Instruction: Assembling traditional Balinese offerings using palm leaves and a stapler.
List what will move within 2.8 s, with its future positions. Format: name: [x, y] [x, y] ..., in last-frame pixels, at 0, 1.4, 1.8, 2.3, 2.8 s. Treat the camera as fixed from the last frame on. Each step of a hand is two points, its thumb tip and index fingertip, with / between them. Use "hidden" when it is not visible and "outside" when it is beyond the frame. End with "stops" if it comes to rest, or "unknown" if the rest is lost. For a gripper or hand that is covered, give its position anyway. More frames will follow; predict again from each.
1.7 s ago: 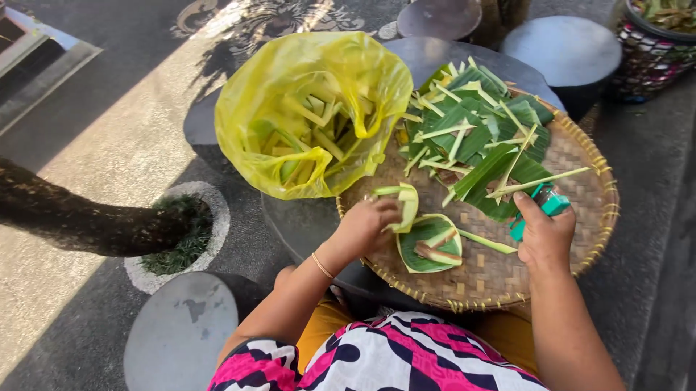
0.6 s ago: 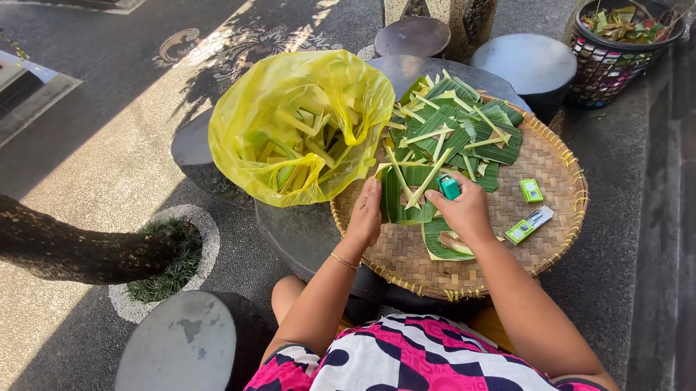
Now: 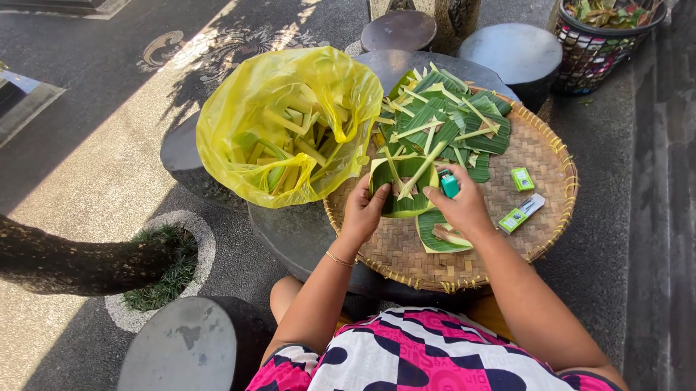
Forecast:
teal stapler: [449, 184] [431, 188] [420, 190] [421, 188] [415, 201]
green banana leaf square with V-shaped palm strips: [403, 186] [403, 198] [409, 210] [406, 211] [407, 224]
pale palm leaf frame: [403, 188] [403, 196] [407, 206] [404, 208] [405, 219]
left hand: [385, 184]/[386, 176] [384, 202]/[380, 191] [389, 196]/[393, 189] [378, 201]/[380, 194] [388, 207]/[394, 195]
right hand: [427, 193]/[439, 174] [422, 195]/[429, 173] [411, 202]/[411, 169] [413, 201]/[412, 168] [409, 213]/[415, 187]

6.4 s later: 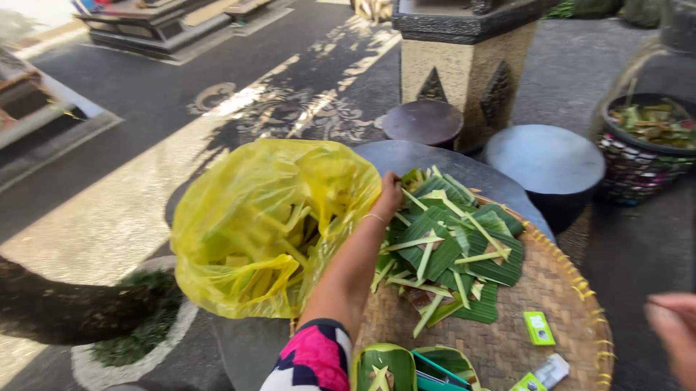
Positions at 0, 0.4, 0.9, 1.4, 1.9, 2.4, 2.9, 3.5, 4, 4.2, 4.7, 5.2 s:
yellow-green banana leaf square with V-shaped palm strips: [412, 180] [437, 183] [443, 237] [469, 318] [475, 326] [377, 348] [411, 344] [369, 348] [376, 358] [379, 352] [383, 355] [347, 333]
pale palm leaf frame: hidden hidden hidden hidden [289, 195] [345, 322] [357, 310] [378, 323] [389, 331] [392, 326] [393, 333] [355, 321]
left hand: [402, 178]/[401, 174] [426, 178]/[431, 172] [438, 250]/[432, 237] [285, 194]/[288, 175] [278, 197]/[274, 188] [329, 310]/[330, 278] [325, 297]/[349, 293] [374, 330]/[364, 308] [374, 329]/[371, 319] [388, 347]/[380, 320] [380, 336]/[379, 325] [338, 311]/[338, 305]
right hand: [625, 307]/[624, 294] [455, 188]/[448, 151] [460, 244]/[466, 228] [493, 329]/[491, 319] [497, 335]/[495, 326] [417, 332]/[413, 319] [437, 334]/[438, 313] [403, 323]/[407, 298] [404, 320]/[416, 283] [411, 312]/[416, 288] [407, 332]/[422, 284] [445, 313]/[437, 298]

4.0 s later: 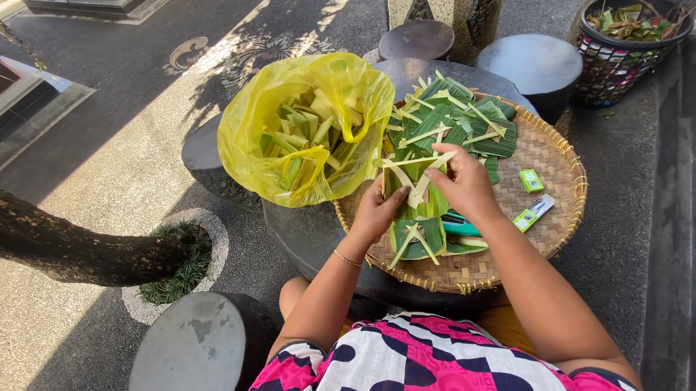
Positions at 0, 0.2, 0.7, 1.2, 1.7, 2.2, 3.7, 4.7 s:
teal stapler: [460, 226] [460, 226] [460, 226] [460, 226] [455, 218] [461, 209] [418, 209] [412, 202]
yellow-green banana leaf square with V-shaped palm strips: [418, 187] [419, 183] [418, 194] [379, 197] [363, 206] [382, 195] [410, 230] [415, 230]
pale palm leaf frame: [416, 187] [419, 183] [418, 194] [379, 198] [363, 206] [382, 194] [408, 223] [410, 222]
left hand: [404, 188]/[400, 182] [416, 200]/[407, 184] [404, 202]/[402, 196] [365, 191]/[364, 188] [346, 206]/[339, 188] [360, 195]/[357, 172] [397, 213]/[405, 202] [393, 205]/[395, 195]
right hand: [430, 174]/[439, 145] [435, 168]/[440, 148] [432, 185]/[443, 147] [458, 176]/[451, 167] [469, 223]/[463, 216] [463, 225]/[467, 199] [415, 219]/[421, 191] [414, 219]/[414, 187]

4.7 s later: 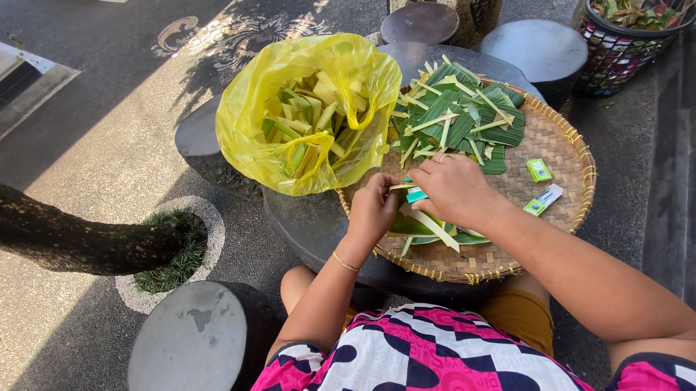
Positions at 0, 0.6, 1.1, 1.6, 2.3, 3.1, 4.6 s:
teal stapler: [415, 192] [430, 177] [417, 186] [494, 173] [417, 202] [404, 197] [398, 228]
yellow-green banana leaf square with V-shaped palm strips: [419, 220] [418, 214] [424, 216] [468, 218] stops
pale palm leaf frame: [413, 213] [413, 209] [419, 212] [468, 217] [471, 209] stops
left hand: [395, 195]/[398, 185] [391, 194]/[392, 191] [404, 188]/[400, 175] [443, 196]/[428, 171] [390, 180]/[405, 179] [378, 181]/[401, 192] [390, 196]/[406, 219]
right hand: [416, 209]/[418, 176] [422, 193]/[421, 157] [417, 193]/[425, 171] [495, 149]/[482, 151] [427, 209]/[430, 189] [489, 218]/[483, 205] [428, 189]/[427, 175]

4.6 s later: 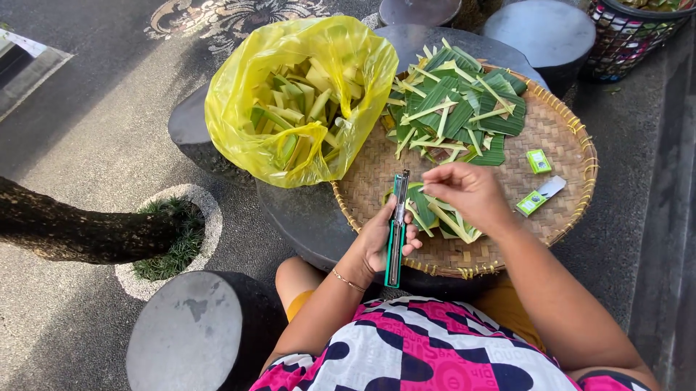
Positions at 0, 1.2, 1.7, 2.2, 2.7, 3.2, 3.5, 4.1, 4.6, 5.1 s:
teal stapler: [397, 230] [393, 214] [466, 200] [441, 114] [489, 105] [504, 211] [496, 230] [531, 240] [547, 257] [502, 230]
dark green banana leaf square with V-shaped palm strips: hidden hidden [446, 113] [445, 99] [457, 100] [442, 196] [442, 207] [494, 212] [506, 224] [451, 204]
pale palm leaf frame: hidden hidden hidden hidden hidden hidden hidden hidden [334, 106] [372, 164]
left hand: [390, 195]/[405, 218] [379, 194]/[399, 205] [428, 217]/[452, 227] [410, 196]/[426, 200] [423, 193]/[420, 172] [435, 211]/[438, 195] [437, 217]/[442, 204] [342, 123]/[344, 120] [334, 124]/[329, 128] [343, 157]/[351, 162]
right hand: [429, 190]/[429, 176] [390, 250]/[388, 228] [473, 178]/[468, 163] [459, 111]/[433, 100] [479, 120]/[474, 97] [498, 190]/[479, 170] [474, 218]/[468, 197] [513, 221]/[520, 210] [531, 237]/[539, 226] [472, 207]/[486, 211]

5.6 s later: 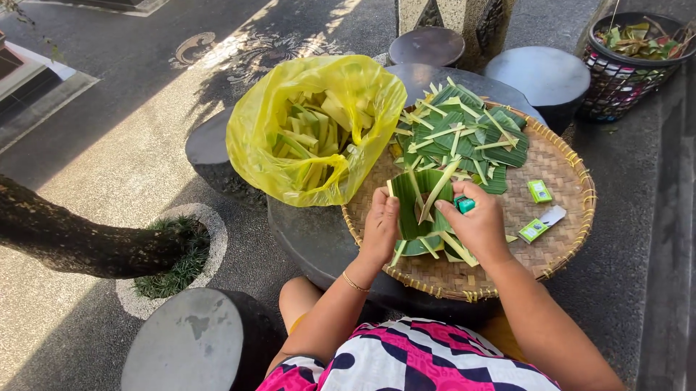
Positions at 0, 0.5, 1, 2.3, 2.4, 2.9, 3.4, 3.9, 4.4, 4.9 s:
teal stapler: [463, 204] [471, 196] [462, 203] [451, 207] [442, 207] [438, 193] [419, 200] [430, 191] [412, 199] [430, 196]
dark green banana leaf square with V-shaped palm strips: [421, 202] [427, 214] [425, 224] [406, 223] [410, 225] [415, 208] [413, 221] [400, 211] [407, 217] [413, 227]
pale palm leaf frame: [416, 204] [425, 217] [425, 224] [406, 226] [410, 226] [413, 206] [410, 217] [398, 209] [405, 213] [413, 228]
left hand: [400, 197]/[403, 195] [408, 215]/[409, 194] [411, 201]/[416, 194] [395, 225]/[396, 208] [398, 225]/[401, 211] [406, 222]/[392, 206] [394, 202]/[394, 191] [390, 203]/[382, 191] [399, 205]/[398, 196] [401, 216]/[399, 203]
right hand: [437, 206]/[445, 193] [438, 193]/[447, 180] [437, 202]/[439, 191] [436, 217]/[442, 187] [431, 220]/[432, 185] [430, 204]/[438, 183] [417, 216]/[416, 180] [421, 202]/[424, 171] [412, 212]/[412, 187] [427, 200]/[424, 175]

